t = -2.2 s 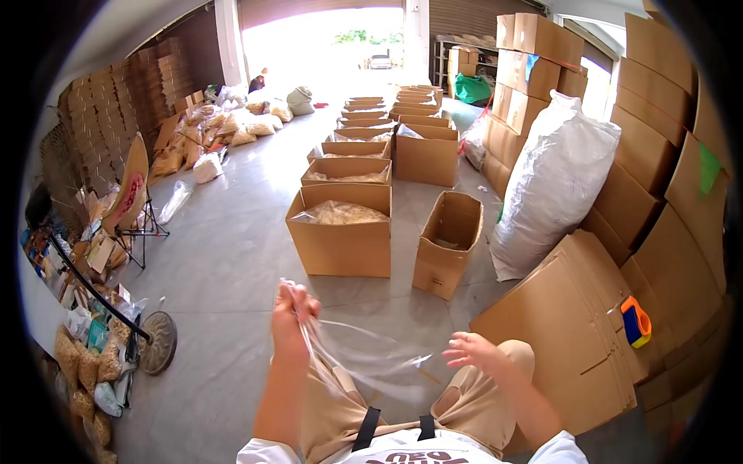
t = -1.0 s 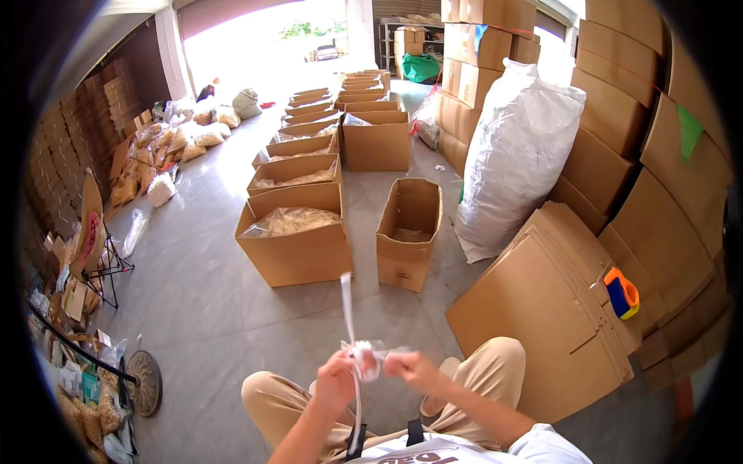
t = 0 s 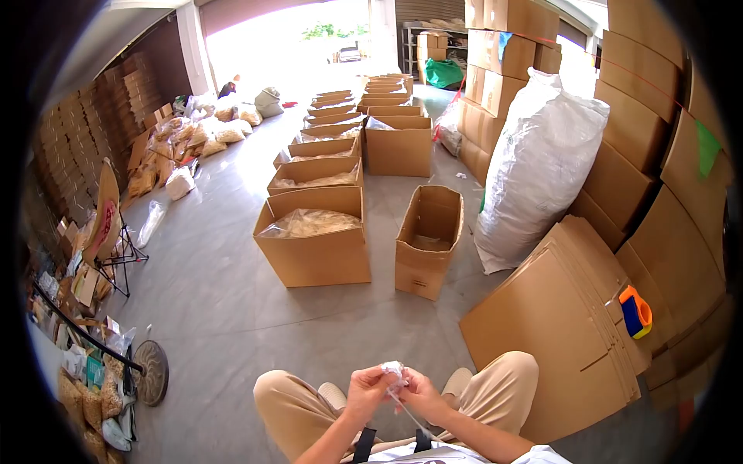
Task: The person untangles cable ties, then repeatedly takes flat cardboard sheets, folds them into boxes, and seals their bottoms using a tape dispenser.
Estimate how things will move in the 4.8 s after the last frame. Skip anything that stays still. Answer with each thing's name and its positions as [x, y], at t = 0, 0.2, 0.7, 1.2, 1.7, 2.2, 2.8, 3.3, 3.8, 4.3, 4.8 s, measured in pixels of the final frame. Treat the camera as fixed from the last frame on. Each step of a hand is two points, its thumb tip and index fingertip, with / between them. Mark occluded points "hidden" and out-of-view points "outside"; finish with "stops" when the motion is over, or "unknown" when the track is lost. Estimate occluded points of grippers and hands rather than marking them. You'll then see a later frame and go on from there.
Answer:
bundle of white plastic ties: [394, 375] [394, 371] [402, 369] [414, 390] hidden hidden hidden hidden hidden hidden hidden
worn narrow open cardboard box: [428, 241] [428, 241] [428, 241] [428, 241] [428, 241] [428, 241] [428, 241] [434, 242] [458, 225] stops
left hand: [395, 375]/[401, 373] [388, 375]/[395, 370] [399, 382]/[405, 376] [374, 393]/[379, 381] [299, 367]/[295, 363] [306, 363]/[305, 360] [314, 358]/[311, 356] [299, 354]/[297, 352] [310, 349]/[308, 347] [330, 358]/[326, 354] [335, 362]/[331, 356]
right hand: [392, 388]/[389, 377] [393, 391]/[387, 394] [409, 382]/[409, 374] [418, 391]/[408, 386] [571, 122]/[573, 115] [541, 291]/[542, 277] [473, 285]/[470, 266] [444, 258]/[444, 261] [505, 257]/[516, 234] [628, 328]/[642, 310] [616, 334]/[631, 323]

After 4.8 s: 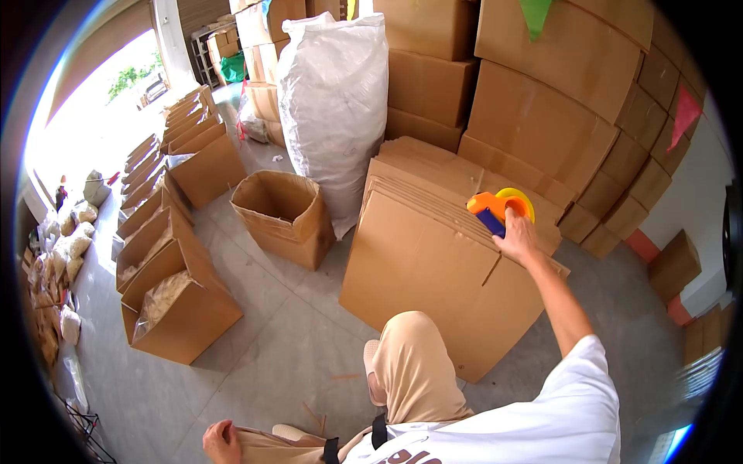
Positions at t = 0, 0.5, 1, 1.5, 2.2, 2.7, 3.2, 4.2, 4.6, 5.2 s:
orange and blue tape dispenser: [500, 211] [494, 246] [484, 289] [528, 277] [274, 367] [276, 412] [279, 384] [228, 329] [236, 338] [323, 407]
brown foldable cardboard box: [441, 278] [441, 278] [422, 311] [378, 306] [254, 406] [270, 420] [270, 417] [272, 400] [275, 397] [282, 396]
left hand: [232, 427]/[228, 422] [232, 427]/[227, 421] [341, 322]/[358, 295] [314, 311]/[309, 304] [197, 418]/[192, 416] [182, 408]/[163, 405] [188, 427]/[168, 431] [272, 449]/[259, 441] [182, 412]/[170, 402] [232, 444]/[212, 420]
right hand: [497, 237]/[508, 218] [483, 270]/[494, 252] [469, 325]/[494, 292] [527, 314]/[523, 292] [289, 412]/[265, 354] [288, 453]/[278, 408] [284, 430]/[281, 381] [228, 360]/[228, 334] [234, 377]/[230, 338] [325, 431]/[316, 410]

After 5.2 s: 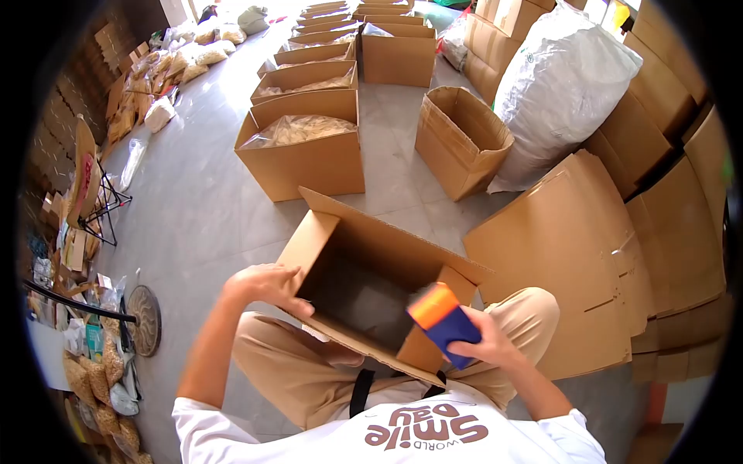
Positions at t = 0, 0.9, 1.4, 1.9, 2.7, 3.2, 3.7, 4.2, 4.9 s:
orange and blue tape dispenser: [445, 324] [463, 252] [429, 275] [339, 250] [358, 274] [365, 284] [364, 279] [486, 332] [401, 296]
brown foldable cardboard box: [377, 288] [380, 292] [379, 290] [378, 292] [375, 293] [375, 293] [375, 293] [383, 296] [304, 252]
left hand: [309, 306]/[295, 268] [324, 273]/[281, 237] [318, 247]/[301, 238] [318, 249]/[300, 236] [323, 242]/[326, 256] [272, 221]/[272, 226] [295, 242]/[303, 252] [305, 241]/[302, 259] [320, 250]/[299, 225]
right hand: [449, 349]/[443, 323] [493, 253]/[473, 240] [450, 271]/[438, 272] [363, 250]/[352, 254] [371, 270]/[368, 277] [376, 288]/[381, 287] [376, 282]/[380, 286] [499, 331]/[494, 328] [416, 299]/[415, 298]

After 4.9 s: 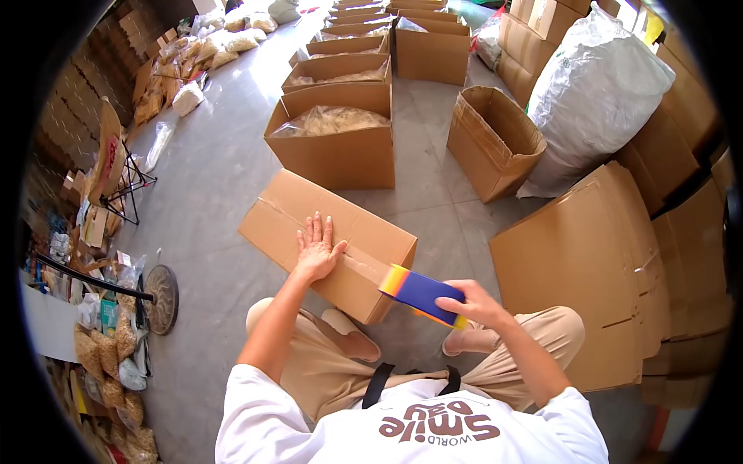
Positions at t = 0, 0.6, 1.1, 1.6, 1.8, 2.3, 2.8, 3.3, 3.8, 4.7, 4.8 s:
orange and blue tape dispenser: [425, 297] [407, 319] [455, 297] [401, 251] [348, 225] [586, 271] [646, 318] [637, 320] [598, 356] [506, 208] [453, 240]
brown foldable cardboard box: [330, 245] [339, 250] [347, 255] [281, 246] [237, 186] [263, 229] [244, 242] [218, 255] stops
brown foldable cardboard box: [568, 282] [568, 282] [568, 282] [568, 282] [568, 282] [568, 282] [568, 282] [568, 282] [536, 310] [368, 243] [367, 252]
right hand: [440, 302]/[439, 300] [383, 318]/[398, 315] [468, 282]/[458, 286] [394, 252]/[392, 252] [348, 255]/[360, 236] [565, 296]/[579, 271] [627, 323]/[644, 324] [618, 326]/[634, 326] [572, 372]/[597, 367] [490, 259]/[519, 195] [443, 291]/[462, 222]

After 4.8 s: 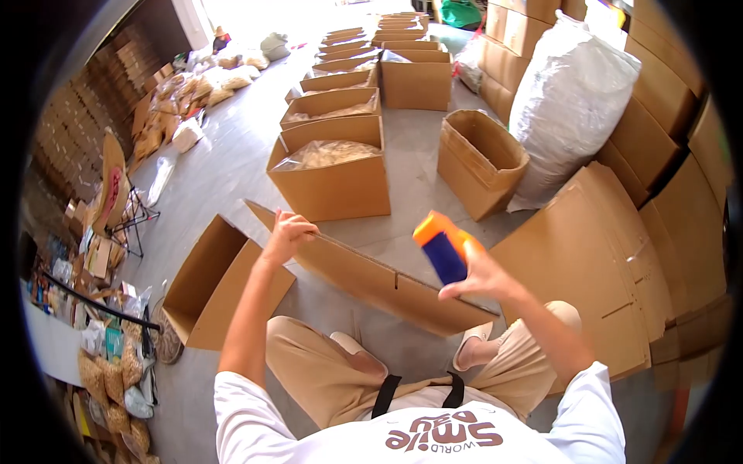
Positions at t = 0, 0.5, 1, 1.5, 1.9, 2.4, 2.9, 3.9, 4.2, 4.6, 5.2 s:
orange and blue tape dispenser: [445, 249] [444, 283] [411, 299] [457, 271] [443, 220] [458, 254] [409, 313] [490, 201] [443, 283] [424, 269] [377, 289]
brown foldable cardboard box: [369, 276] [363, 293] [356, 297] [361, 288] [385, 284] [376, 295] [395, 309] [409, 292] [405, 310] stops
left hand: [310, 243]/[317, 234] [304, 235]/[287, 217] [298, 242]/[278, 228] [315, 278]/[323, 276] [378, 344]/[378, 342] [305, 236]/[289, 210] [310, 279]/[301, 250] [356, 285]/[320, 249] [342, 265]/[328, 254] [338, 262]/[329, 256] [328, 251]/[312, 242]
right hand: [440, 295]/[452, 233] [434, 313]/[451, 284] [407, 329]/[419, 294] [440, 298]/[464, 277] [420, 243]/[446, 224] [435, 292]/[469, 251] [398, 346]/[420, 321] [495, 206]/[491, 198] [440, 294]/[436, 288] [425, 273]/[421, 277] [395, 288]/[392, 300]

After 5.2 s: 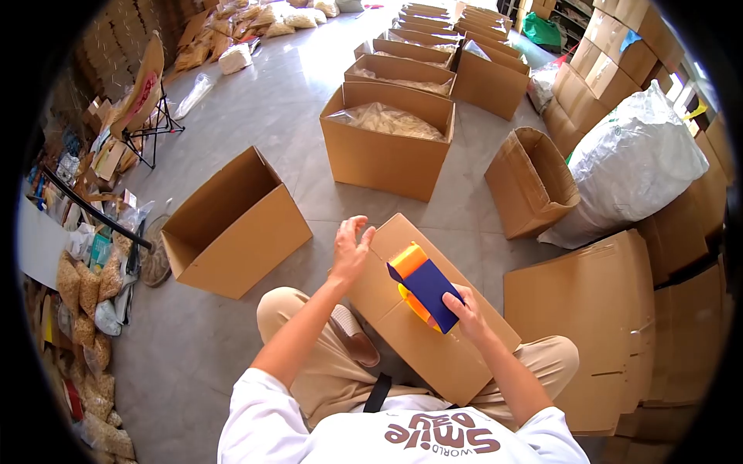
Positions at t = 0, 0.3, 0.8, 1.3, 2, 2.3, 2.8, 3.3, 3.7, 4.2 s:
orange and blue tape dispenser: [425, 288] [422, 287] [432, 297] [427, 293] [500, 373] [448, 312] [472, 356] [462, 344] [491, 343] [545, 306]
brown foldable cardboard box: [423, 309] [423, 309] [423, 309] [423, 309] [421, 307] [378, 251] [377, 247] [381, 252] [417, 286] [430, 258]
left hand: [374, 227]/[358, 211] [394, 245]/[393, 264] [343, 206]/[337, 211] [358, 251]/[349, 249] [368, 223]/[363, 218] [395, 241]/[377, 208] [394, 239]/[377, 207] [413, 240]/[386, 212] [376, 248]/[356, 200] [350, 212]/[327, 180]
right hand: [447, 294]/[434, 304] [444, 294]/[431, 303] [447, 305]/[441, 309] [442, 300]/[439, 305] [511, 381]/[507, 379] [461, 323]/[455, 322] [464, 352]/[472, 364] [474, 326]/[462, 335] [505, 329]/[494, 337] [552, 317]/[545, 309]

